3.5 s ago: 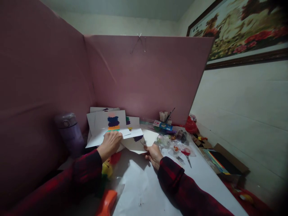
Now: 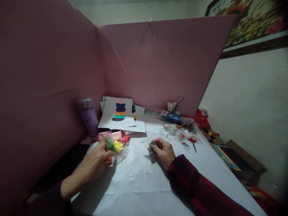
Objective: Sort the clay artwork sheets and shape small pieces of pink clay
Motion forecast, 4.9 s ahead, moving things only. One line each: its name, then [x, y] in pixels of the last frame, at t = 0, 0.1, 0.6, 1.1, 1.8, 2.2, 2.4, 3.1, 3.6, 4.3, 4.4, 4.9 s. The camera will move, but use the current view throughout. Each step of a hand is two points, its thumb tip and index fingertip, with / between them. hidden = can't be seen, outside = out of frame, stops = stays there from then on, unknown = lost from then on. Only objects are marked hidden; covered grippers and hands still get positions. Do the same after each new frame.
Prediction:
bag of gray clay: [152, 148] [151, 148] [151, 148] [150, 147] [150, 158] stops
bag of green clay: hidden [110, 141] [103, 142] [106, 145] stops
right hand: [151, 145]/[152, 145] [151, 145]/[152, 145] [152, 145]/[152, 146] [150, 146]/[149, 148] [172, 134]/[169, 134] [171, 138]/[172, 140] [167, 138]/[165, 136] [172, 137]/[172, 139] [169, 137]/[166, 136] [173, 137]/[169, 137] [172, 138]/[168, 137] [172, 137]/[167, 130]

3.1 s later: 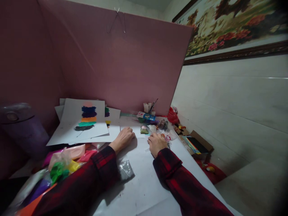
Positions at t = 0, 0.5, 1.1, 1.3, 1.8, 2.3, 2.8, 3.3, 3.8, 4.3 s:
left hand: [134, 136]/[133, 139] [133, 136]/[133, 139] [134, 136]/[132, 138] [135, 136]/[132, 138] [135, 135]/[132, 138] [132, 131]/[133, 134] [131, 131]/[132, 133] [135, 133]/[137, 132] [135, 131]/[136, 130] [132, 132]/[134, 130]
right hand: [148, 140]/[148, 142] [146, 141]/[143, 140] [149, 140]/[146, 141] [149, 141]/[145, 141] [148, 141]/[143, 133] [148, 141]/[143, 138] [145, 139]/[141, 132] [143, 140]/[141, 131] [143, 140]/[141, 131] [143, 140]/[143, 137]

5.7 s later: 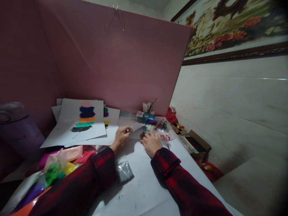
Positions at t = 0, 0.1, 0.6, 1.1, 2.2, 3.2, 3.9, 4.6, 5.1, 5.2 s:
blank white sheet: [135, 127] [136, 127] [131, 127] [132, 128] [133, 131] [134, 126] [134, 114] [130, 99] outside [163, 197]
small clear packet of green craft bits: [144, 127] [144, 127] [144, 127] [135, 129] [132, 128] hidden hidden hidden hidden [129, 127]
left hand: [132, 131]/[132, 134] [133, 132]/[133, 135] [139, 139]/[138, 136] [136, 140]/[136, 131] [133, 133]/[133, 133] [130, 131]/[129, 136] [127, 119]/[125, 123] [112, 99]/[110, 103] outside outside
right hand: [141, 140]/[140, 138] [141, 140]/[140, 138] [146, 138]/[141, 132] [146, 138]/[139, 135] [144, 139]/[137, 136] [139, 141]/[139, 141] [139, 142]/[137, 140] [139, 142]/[137, 140] [168, 149]/[162, 153] [182, 169]/[171, 163]

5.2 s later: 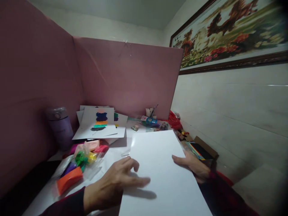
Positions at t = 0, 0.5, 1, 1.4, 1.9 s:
blank white sheet: [160, 174] [178, 182] [134, 179] [137, 174] [139, 165]
left hand: [137, 180]/[147, 176] [124, 160]/[129, 160] [97, 162]/[108, 154] [119, 163]/[125, 158] [136, 167]/[138, 161]
right hand: [173, 153]/[167, 152] [193, 175]/[183, 169] [148, 160]/[149, 156] [148, 156]/[152, 156] [152, 143]/[147, 143]

